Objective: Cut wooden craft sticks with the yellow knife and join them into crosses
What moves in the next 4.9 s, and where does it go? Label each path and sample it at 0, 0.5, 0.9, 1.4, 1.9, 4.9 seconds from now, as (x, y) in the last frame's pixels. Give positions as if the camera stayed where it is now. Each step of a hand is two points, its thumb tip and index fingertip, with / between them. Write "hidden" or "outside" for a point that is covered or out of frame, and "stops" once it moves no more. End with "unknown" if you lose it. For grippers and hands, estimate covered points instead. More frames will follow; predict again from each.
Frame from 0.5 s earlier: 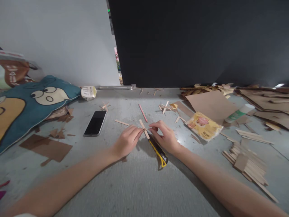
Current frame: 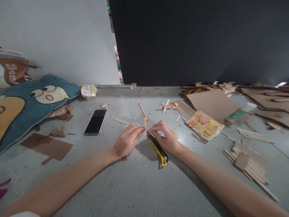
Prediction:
wooden craft stick cross: (146, 128) (145, 128) (145, 128) (144, 128) (143, 125) (124, 100)
left hand: (143, 133)/(147, 130) (142, 133)/(147, 131) (141, 132)/(146, 130) (141, 130)/(143, 126) (136, 123)/(137, 119) (133, 131)/(139, 126)
right hand: (152, 131)/(150, 131) (154, 129)/(149, 129) (153, 129)/(149, 129) (153, 130)/(149, 130) (152, 129)/(148, 129) (245, 166)/(242, 170)

